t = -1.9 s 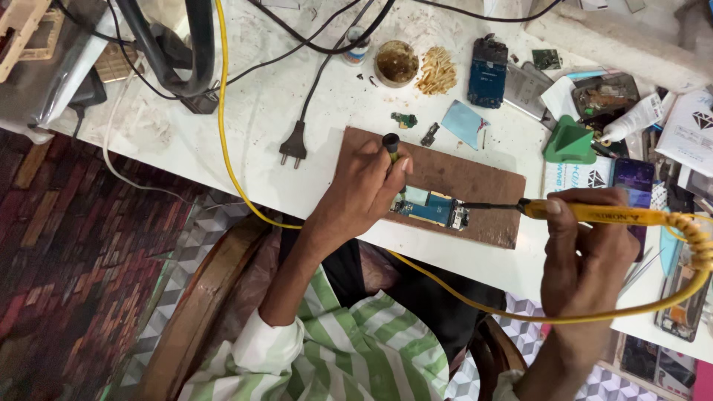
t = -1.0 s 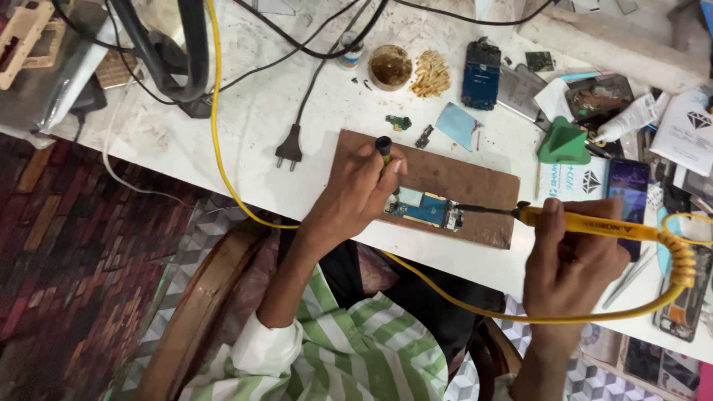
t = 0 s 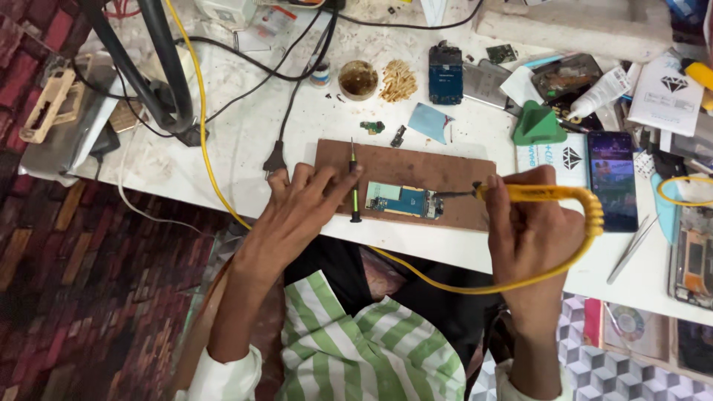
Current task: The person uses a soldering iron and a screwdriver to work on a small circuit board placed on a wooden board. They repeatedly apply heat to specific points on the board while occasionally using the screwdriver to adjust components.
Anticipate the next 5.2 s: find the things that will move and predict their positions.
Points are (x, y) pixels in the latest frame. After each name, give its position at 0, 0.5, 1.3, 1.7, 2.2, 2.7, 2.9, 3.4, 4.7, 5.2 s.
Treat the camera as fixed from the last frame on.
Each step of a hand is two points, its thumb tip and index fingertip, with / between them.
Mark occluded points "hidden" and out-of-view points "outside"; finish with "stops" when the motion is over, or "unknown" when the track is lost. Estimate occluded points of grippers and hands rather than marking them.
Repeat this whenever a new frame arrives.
yellow soldering iron: (515, 193) (519, 189) (505, 162) (511, 164) (506, 167) (493, 178) (486, 178) (482, 191) (506, 228) (513, 222)
left hand: (317, 203)/(353, 166) (525, 219)/(539, 162) (502, 179)/(505, 156) (518, 186)/(506, 156) (492, 179)/(497, 157) (440, 196)/(479, 166) (387, 235)/(397, 200) (316, 302)/(301, 280) (315, 218)/(302, 188) (426, 216)/(424, 165)
right hand: (498, 179)/(503, 189) (484, 201)/(513, 178) (588, 199)/(678, 200) (532, 239)/(571, 224) (497, 195)/(522, 149) (495, 163)/(506, 149) (496, 152)/(502, 155) (493, 175)/(495, 175) (515, 216)/(500, 220) (526, 212)/(512, 214)

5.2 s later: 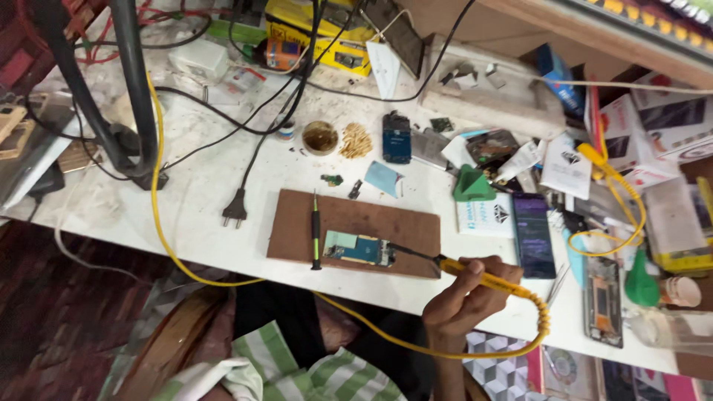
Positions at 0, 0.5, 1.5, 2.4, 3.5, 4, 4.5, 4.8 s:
yellow soldering iron: (468, 272) (465, 276) (474, 238) (507, 275) (427, 169) (389, 185) (441, 178) (505, 244)
black and green screwdriver: (315, 231) (315, 231) (315, 231) (315, 231) (315, 231) (345, 242) (321, 249) (315, 250)
left hand: (396, 265)/(393, 221) (379, 271)/(366, 224) (323, 342)/(294, 291) (329, 304)/(322, 246) (328, 276)/(346, 255) (320, 275)/(340, 256) (307, 258)/(319, 248) (315, 240)/(321, 238)
right hand: (478, 262)/(467, 266) (480, 267)/(473, 268) (486, 232)/(480, 233) (532, 297)/(526, 279) (424, 174)/(430, 159) (390, 190)/(389, 181) (444, 179)/(439, 171) (536, 261)/(509, 249)

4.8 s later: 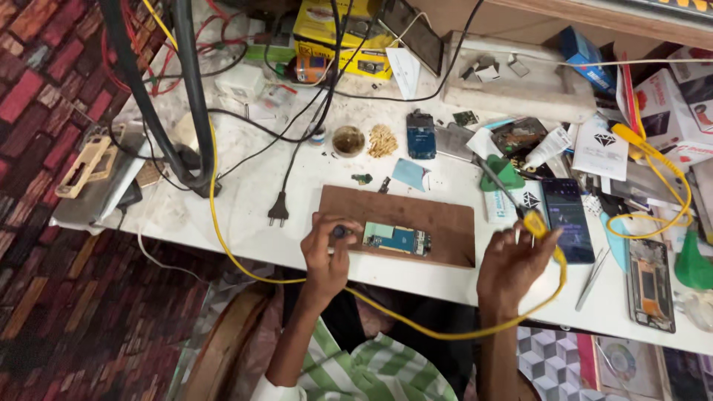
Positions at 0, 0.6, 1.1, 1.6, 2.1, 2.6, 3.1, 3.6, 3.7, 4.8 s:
yellow soldering iron: (533, 222) (513, 270) (514, 290) (509, 295) (507, 287) (508, 289) (502, 282) (499, 248) (491, 241) (471, 258)
black and green screwdriver: (343, 233) (348, 209) (360, 215) (360, 221) (362, 218) (360, 215) (361, 215) (362, 213) (367, 213) (391, 227)
left hand: (344, 226)/(349, 224) (337, 214)/(349, 204) (357, 233)/(365, 225) (358, 242)/(362, 237) (365, 237)/(369, 232) (368, 234)/(367, 231) (373, 234)/(370, 237) (366, 224)/(363, 232) (369, 227)/(366, 234) (381, 235)/(375, 244)
right hand: (566, 237)/(537, 226) (542, 271)/(520, 270) (545, 295)/(522, 293) (544, 296)/(522, 297) (540, 291)/(522, 290) (543, 294)/(525, 296) (532, 278)/(512, 286) (497, 229)/(486, 246) (486, 224)/(480, 238) (464, 250)/(468, 253)

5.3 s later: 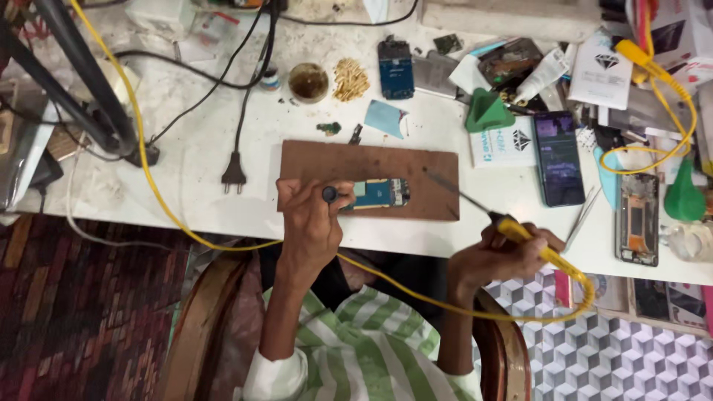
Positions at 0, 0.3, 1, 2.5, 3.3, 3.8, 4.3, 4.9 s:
yellow soldering iron: (513, 231) (501, 220) (495, 224) (497, 220) (491, 222) (484, 226) (483, 228) (477, 225)
black and green screwdriver: (335, 197) (331, 196) (326, 202) (309, 194) (315, 190) (330, 189) (326, 184) (331, 187)
left hand: (336, 191)/(346, 184) (326, 197)/(340, 188) (323, 201)/(337, 191) (308, 189)/(318, 186) (328, 187)/(328, 185) (338, 189)/(341, 185) (335, 188)/(335, 187) (335, 190)/(335, 189)
right hand: (553, 237)/(534, 231) (531, 226)/(513, 222) (525, 226)/(508, 227) (530, 227)/(506, 224) (524, 226)/(503, 224) (514, 225)/(497, 225) (516, 228)/(497, 232) (508, 223)/(491, 224)

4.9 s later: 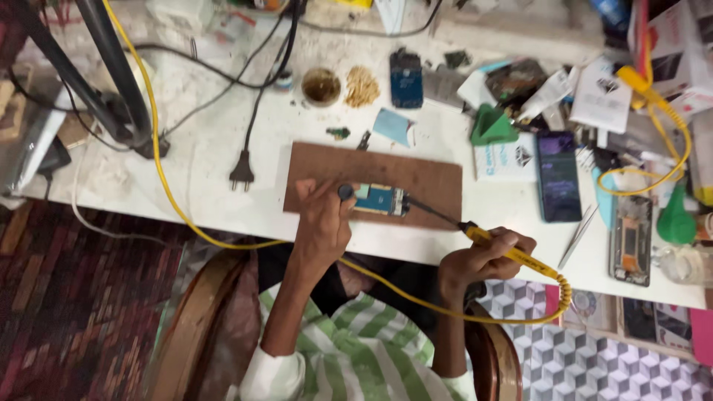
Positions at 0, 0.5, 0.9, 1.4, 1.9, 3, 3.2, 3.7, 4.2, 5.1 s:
yellow soldering iron: (486, 238) (479, 224) (480, 232) (467, 257) (465, 255) (514, 205) (507, 192) (456, 106) (441, 92) (435, 110)
black and green screwdriver: (348, 194) (341, 193) (345, 186) (344, 189) (342, 184) (334, 172) (332, 166) (322, 160) stops
left hand: (351, 197)/(352, 195) (348, 193)/(349, 198) (350, 190)/(353, 194) (351, 192)/(354, 194) (344, 189)/(352, 185) (339, 176)/(349, 176) (334, 173)/(344, 171) (329, 166)/(337, 166) (329, 166)/(340, 170) (327, 172)/(335, 178)
right hand: (517, 237)/(499, 238) (487, 216)/(475, 215) (490, 222)/(482, 225) (472, 248)/(474, 250) (477, 250)/(474, 253) (523, 223)/(523, 200) (522, 207)/(512, 184) (467, 109)/(456, 91) (453, 93)/(458, 96) (445, 115)/(450, 123)

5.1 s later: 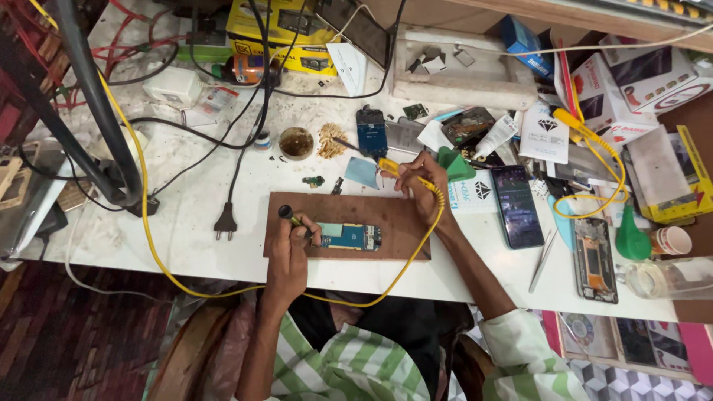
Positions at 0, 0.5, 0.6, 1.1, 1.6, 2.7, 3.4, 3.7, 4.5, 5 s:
yellow soldering iron: (394, 168) (391, 167) (389, 170) (376, 183) (382, 180) (486, 283) (467, 267) (465, 267) (445, 243) (456, 239)
black and green screwdriver: (295, 221) (296, 229) (295, 230) (295, 233) (293, 232) (302, 230) (301, 237) (302, 237) (300, 234) (296, 227)
right hand: (403, 172)/(408, 178) (398, 169)/(406, 174) (397, 171)/(404, 177) (387, 182)/(396, 189) (395, 178)/(402, 183) (517, 296)/(496, 281) (496, 264)/(473, 265) (495, 263)/(472, 266) (443, 237)/(436, 236) (469, 221)/(462, 237)

